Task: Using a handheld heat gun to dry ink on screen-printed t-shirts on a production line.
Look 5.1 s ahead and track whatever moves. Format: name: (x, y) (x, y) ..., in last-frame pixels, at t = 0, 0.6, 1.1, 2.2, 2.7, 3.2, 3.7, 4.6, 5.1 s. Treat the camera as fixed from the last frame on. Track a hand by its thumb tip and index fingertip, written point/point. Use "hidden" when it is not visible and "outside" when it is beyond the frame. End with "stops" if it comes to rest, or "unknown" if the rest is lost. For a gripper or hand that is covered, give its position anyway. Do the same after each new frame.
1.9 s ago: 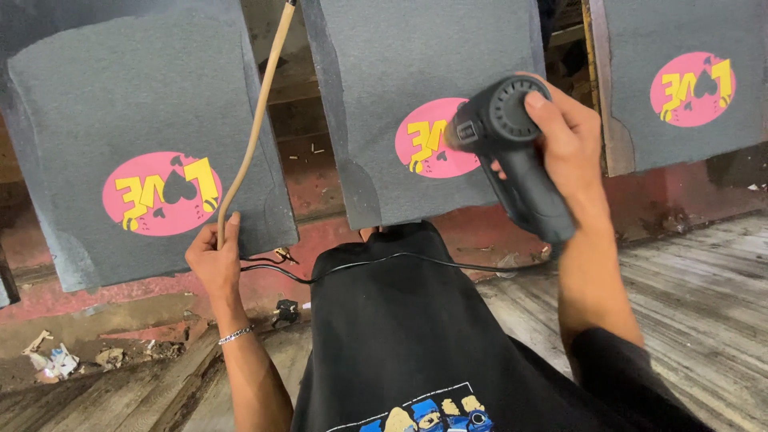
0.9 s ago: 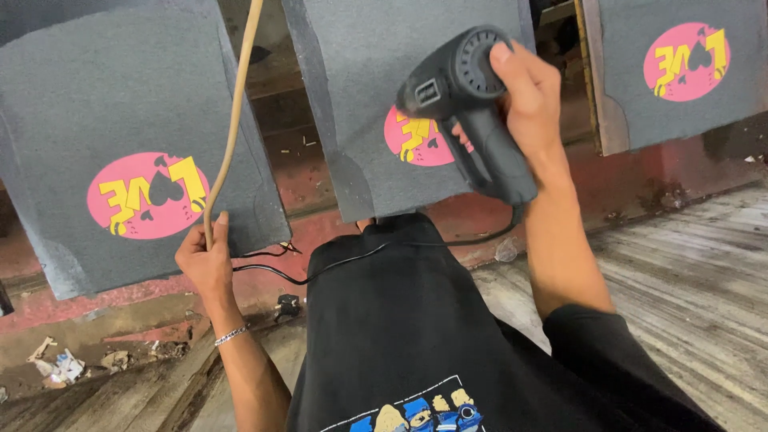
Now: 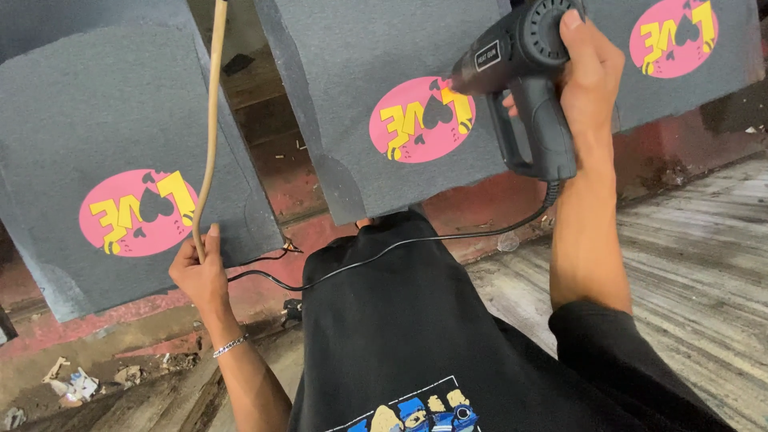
black heat gun: (528, 74) (530, 80) (550, 89) (536, 93) (500, 27) (250, 180) (8, 268) outside outside
beige power cable with black tape: (214, 120) (211, 121) (207, 120) (197, 139) (211, 155) (145, 178) outside outside outside
left hand: (213, 229)/(214, 262) (212, 229)/(210, 266) (211, 230)/(214, 258) (208, 238)/(214, 263) (212, 264)/(214, 291) (40, 322)/(51, 334) outside outside outside
right hand: (567, 17)/(544, 57) (569, 26)/(538, 59) (593, 33)/(574, 73) (566, 39)/(554, 72) outside (265, 149)/(234, 128) outside/(8, 201) outside outside

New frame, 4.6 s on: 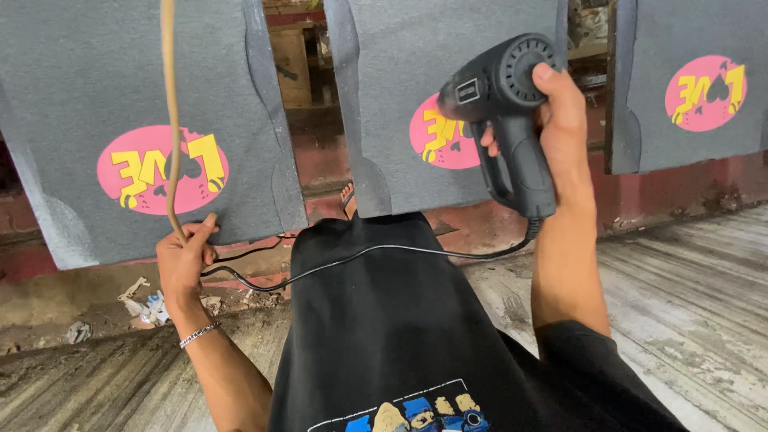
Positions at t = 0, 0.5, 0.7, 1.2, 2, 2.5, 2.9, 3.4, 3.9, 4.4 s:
black heat gun: (504, 106) (520, 119) (504, 105) (515, 148) hidden hidden hidden (526, 133) (550, 110) (585, 106)
beige power cable with black tape: (173, 114) (195, 108) (175, 112) (188, 119) (233, 70) (218, 36) (222, 41) (226, 92) (217, 82) (223, 77)
left hand: (213, 217)/(219, 235) (214, 217)/(217, 236) (212, 217)/(216, 233) (212, 215)/(216, 233) (229, 213)/(228, 214) (218, 207)/(226, 215) (216, 212)/(222, 218) (237, 214)/(239, 230) (246, 209)/(244, 226) (244, 211)/(242, 225)
right hand: (535, 70)/(508, 87) (544, 83)/(521, 94) (536, 77)/(497, 96) (535, 118)/(515, 116) unknown

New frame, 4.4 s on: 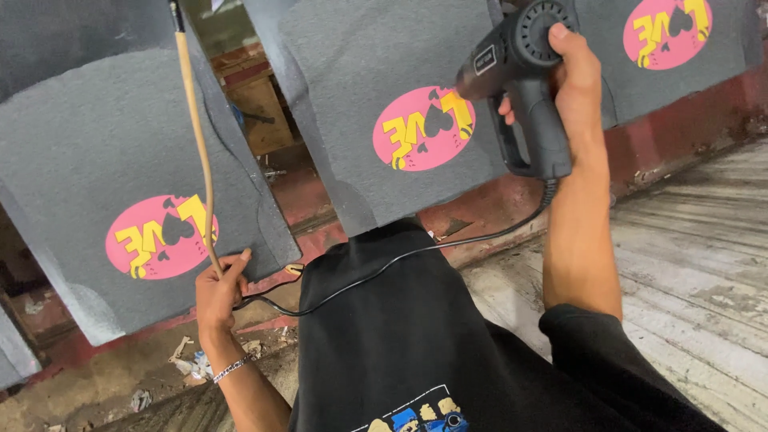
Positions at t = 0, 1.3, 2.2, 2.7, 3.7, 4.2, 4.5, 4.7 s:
black heat gun: (522, 74) (540, 107) (542, 148) (538, 98) (279, 189) (259, 184) (251, 181) (247, 180)
beige power cable with black tape: (199, 138) (192, 139) (193, 145) (195, 151) (82, 143) outside outside outside
left hand: (247, 253)/(248, 266) (249, 251)/(251, 265) (248, 250)/(252, 265) (249, 252)/(252, 266) (112, 328)/(109, 370) outside outside/(0, 369) outside
right hand: (553, 30)/(527, 55) (570, 68)/(522, 109) (566, 115)/(530, 99) (567, 57)/(527, 82) (281, 161)/(261, 140) unknown

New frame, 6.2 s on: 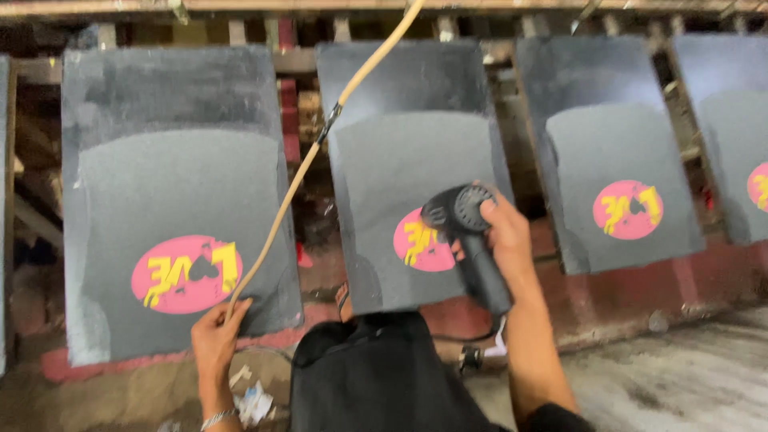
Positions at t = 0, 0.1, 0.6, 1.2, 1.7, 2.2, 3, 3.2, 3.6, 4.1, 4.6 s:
black heat gun: (468, 230) (475, 235) (470, 233) (467, 248) (475, 227) (472, 248) (464, 225) (464, 234) (488, 223) (505, 241) (524, 229)
beige power cable with black tape: (307, 162) (305, 169) (314, 181) (325, 178) (299, 184) (294, 198) (285, 207) (284, 206) (284, 202) (278, 203) (274, 204)
left hand: (247, 302)/(248, 307) (246, 303)/(248, 308) (250, 306)/(217, 292) (252, 306)/(249, 318) (247, 306)/(245, 322) (246, 305)/(243, 324) (240, 304)/(241, 324) (238, 306)/(241, 324) (237, 308)/(240, 324) (235, 310)/(240, 323) (236, 305)/(237, 329)
right hand: (481, 204)/(468, 188) (485, 207)/(467, 201) (489, 215)/(476, 219) (486, 205)/(468, 224) (486, 206)/(479, 190) (486, 222)/(468, 210) (478, 199)/(464, 184) (479, 209)/(465, 199) (505, 200)/(492, 205) (525, 213)/(505, 205) (549, 205)/(531, 211)

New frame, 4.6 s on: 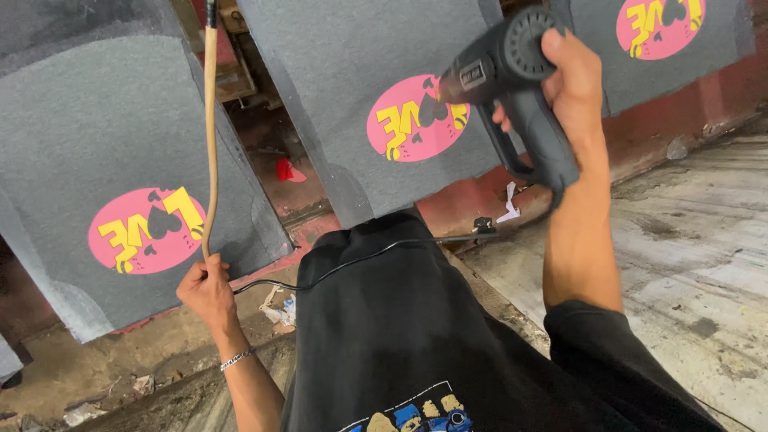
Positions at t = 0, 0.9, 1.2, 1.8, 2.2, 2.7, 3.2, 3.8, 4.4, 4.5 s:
black heat gun: (514, 84) (527, 62) (538, 76) (531, 125) (535, 107) (528, 52) (419, 131) (61, 296) outside outside
beige power cable with black tape: (211, 130) (202, 117) (203, 119) (203, 126) (200, 130) (210, 148) (183, 146) (5, 238) (12, 232) (15, 233)
left hand: (214, 251)/(226, 273) (211, 254)/(224, 272) (210, 255)/(222, 276) (211, 254)/(225, 273) (211, 254)/(224, 274) (216, 259)/(229, 271) (144, 301)/(147, 328) outside outside outside
right hand: (547, 38)/(522, 54) (561, 17)/(536, 33) (574, 36)/(543, 55) (565, 85)/(532, 80) (568, 72)/(543, 65) (571, 4)/(541, 24) (454, 102)/(426, 89) outside/(57, 231) outside/(1, 239) outside/(3, 238)

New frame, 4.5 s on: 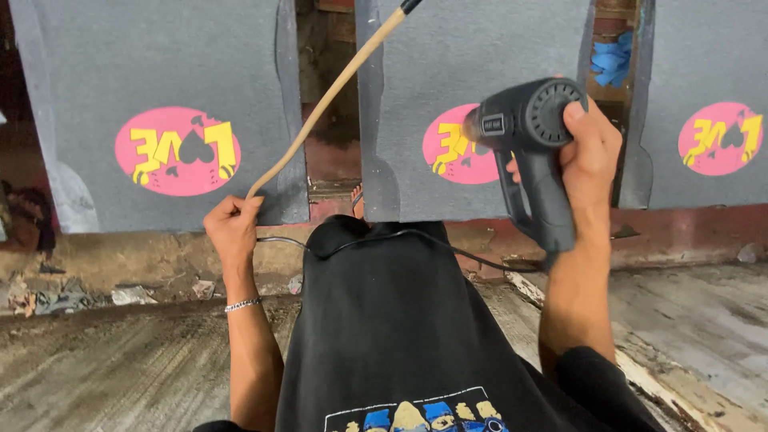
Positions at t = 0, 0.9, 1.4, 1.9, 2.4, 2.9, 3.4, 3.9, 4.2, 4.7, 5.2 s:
black heat gun: (530, 139) (517, 139) (532, 140) (549, 146) (544, 160) (540, 172) (551, 156) (593, 152) (599, 155) (613, 134) (622, 153)
beige power cable with black tape: (326, 98) (327, 101) (325, 102) (320, 109) (314, 111) (313, 113) (308, 110) (311, 103) (304, 97) (289, 91) (282, 88)
left hand: (260, 194)/(255, 213) (258, 194)/(247, 220) (257, 194)/(248, 219) (258, 192)/(246, 218) (258, 190)/(246, 217) (256, 193)/(246, 215) (255, 192)/(246, 214) (254, 193)/(243, 216) (252, 192)/(247, 214) (245, 191)/(242, 216) (240, 192)/(239, 215)
right hand: (559, 113)/(539, 99) (556, 105)/(535, 92) (571, 110)/(550, 116) (586, 117)/(563, 119) (578, 131)/(554, 128) (577, 144)/(553, 122) (590, 128)/(562, 119) (646, 127)/(607, 127) (655, 125)/(621, 134) (664, 105)/(627, 111) (668, 119)/(637, 134)

